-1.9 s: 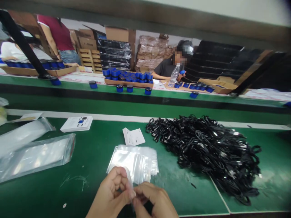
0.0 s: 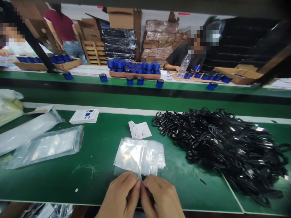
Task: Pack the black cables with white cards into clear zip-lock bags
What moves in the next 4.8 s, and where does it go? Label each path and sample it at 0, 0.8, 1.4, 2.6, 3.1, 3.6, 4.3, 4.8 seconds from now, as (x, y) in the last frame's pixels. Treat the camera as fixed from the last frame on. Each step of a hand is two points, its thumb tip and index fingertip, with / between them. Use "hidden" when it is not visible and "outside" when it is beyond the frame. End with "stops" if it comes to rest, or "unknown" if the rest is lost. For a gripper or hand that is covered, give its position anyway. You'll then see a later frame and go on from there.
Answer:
clear zip-lock bag: (133, 168) (124, 179) hidden (126, 150) (130, 167) (128, 168) (126, 170) (124, 166)
white printed card: hidden (139, 130) (142, 127) (138, 178) (135, 169) (130, 167) (124, 165) (123, 163)
coiled black cable: hidden hidden hidden hidden hidden hidden (154, 117) (147, 179)
left hand: (136, 181)/(136, 196) (118, 176)/(111, 195) unknown
right hand: (146, 185)/(143, 197) (136, 146)/(141, 135) (143, 123)/(142, 129) (143, 179)/(136, 175) (152, 174)/(150, 176) (154, 134)/(152, 136) (152, 119)/(152, 119) (148, 182)/(157, 183)

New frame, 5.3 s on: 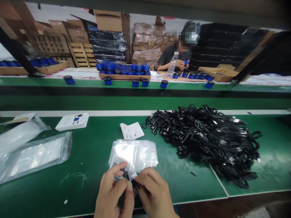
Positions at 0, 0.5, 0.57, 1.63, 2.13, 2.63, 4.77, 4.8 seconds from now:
clear zip-lock bag: (122, 176) (129, 175) (128, 178) (136, 198) (138, 200) (137, 198) hidden hidden
white printed card: (120, 176) (128, 177) (127, 180) (136, 202) (140, 204) (135, 206) hidden hidden
coiled black cable: (132, 182) (129, 175) (127, 177) (133, 202) (136, 202) (134, 205) hidden hidden
clear zip-lock bag: hidden hidden hidden hidden hidden hidden (126, 197) (131, 196)
left hand: (125, 183)/(130, 191) (132, 194)/(139, 205) (133, 195)/(139, 207) (129, 179)/(129, 187) (133, 180)/(133, 195) (129, 185)/(134, 191) (127, 208)/(127, 177) (130, 200)/(128, 181)
right hand: (142, 185)/(131, 182) (142, 180)/(142, 177) (140, 180)/(142, 172) (144, 177)/(149, 187) (141, 179)/(141, 184) (137, 188)/(133, 196) (128, 194)/(146, 201) (130, 192)/(145, 200)

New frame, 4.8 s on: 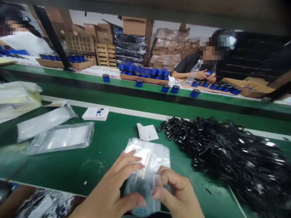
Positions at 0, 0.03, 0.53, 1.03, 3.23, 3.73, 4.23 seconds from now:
clear zip-lock bag: (145, 191) (149, 191) (146, 176) (145, 173) (134, 159) (131, 155) hidden
left hand: (144, 201)/(143, 173) (147, 195)/(144, 177) (140, 174)/(140, 163) unknown
right hand: (149, 188)/(163, 200) (150, 187)/(161, 198) (153, 175)/(156, 186) (143, 182)/(150, 191) (148, 165)/(148, 167) (144, 167)/(141, 172) (146, 148)/(145, 143)

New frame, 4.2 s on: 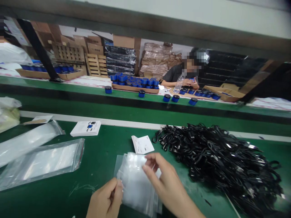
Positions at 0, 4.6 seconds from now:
right hand: (143, 165)/(142, 159) outside/(144, 211)

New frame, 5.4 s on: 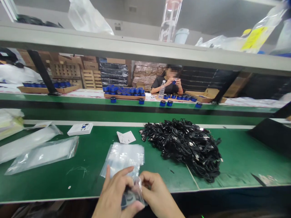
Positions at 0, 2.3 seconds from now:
clear zip-lock bag: (132, 195) (121, 165)
white printed card: (130, 199) (122, 168)
coiled black cable: (131, 196) (119, 166)
left hand: (134, 195)/(134, 186) (121, 156)/(123, 164)
right hand: (134, 186)/(138, 190) (126, 156)/(127, 164)

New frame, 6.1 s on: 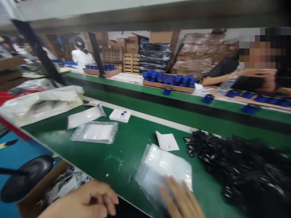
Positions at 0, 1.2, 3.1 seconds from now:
clear zip-lock bag: (157, 182) (173, 184) (162, 166)
left hand: (110, 204)/(118, 195) (165, 175)/(166, 161) unknown

